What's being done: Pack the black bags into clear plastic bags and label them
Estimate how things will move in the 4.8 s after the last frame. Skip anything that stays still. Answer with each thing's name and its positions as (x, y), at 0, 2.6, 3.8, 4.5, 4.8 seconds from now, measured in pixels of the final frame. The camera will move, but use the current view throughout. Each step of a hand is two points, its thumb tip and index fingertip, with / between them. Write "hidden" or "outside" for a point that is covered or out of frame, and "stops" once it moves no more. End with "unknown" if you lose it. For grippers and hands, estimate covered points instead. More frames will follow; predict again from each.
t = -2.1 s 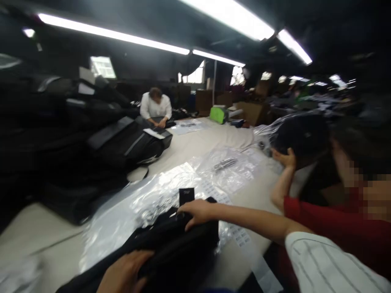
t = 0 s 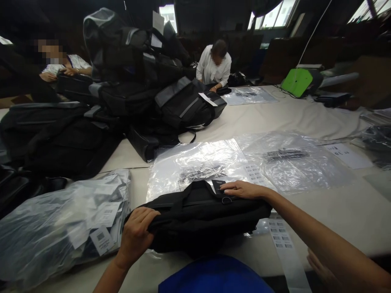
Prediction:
black fabric bag with hang tags: (200, 218) (208, 216) (202, 209) (202, 200) (202, 200)
left hand: (149, 221)/(160, 216) (149, 203)/(148, 201) (178, 182)/(176, 180) (179, 236)/(181, 209) (179, 231)/(183, 217)
right hand: (225, 190)/(221, 191) (254, 210)/(233, 211) (206, 183)/(204, 176) (238, 222)/(222, 199) (236, 217)/(221, 205)

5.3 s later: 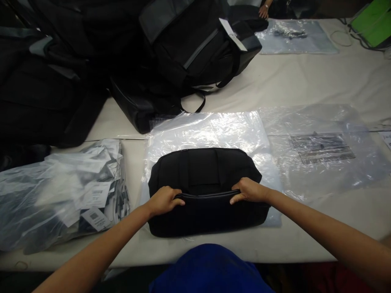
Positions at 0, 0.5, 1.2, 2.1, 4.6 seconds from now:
black fabric bag with hang tags: (208, 193) (205, 188) (199, 191) (197, 196) (185, 253)
clear plastic bag with printed warning: (208, 142) (208, 142) (208, 142) (208, 142) (210, 168)
left hand: (185, 203)/(178, 202) (183, 181)/(179, 184) (174, 171)/(166, 160) (175, 188)/(158, 173) (150, 286)/(126, 263)
right hand: (231, 204)/(239, 200) (224, 182)/(231, 181) (243, 167)/(252, 160) (247, 167)/(256, 160) (179, 212)/(180, 206)

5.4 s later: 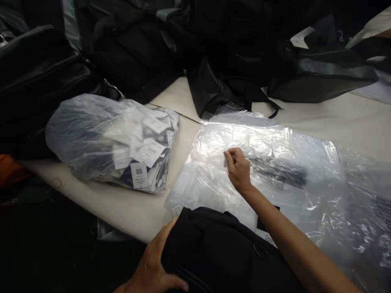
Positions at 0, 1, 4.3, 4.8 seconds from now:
black fabric bag with hang tags: (226, 256) (221, 244) hidden hidden
clear plastic bag with printed warning: (260, 177) (263, 180) (276, 180) (299, 184)
left hand: (186, 290)/(172, 224) (194, 277)/(175, 202) unknown
right hand: (223, 155)/(223, 158) (199, 176)/(198, 179) outside/(344, 288) outside

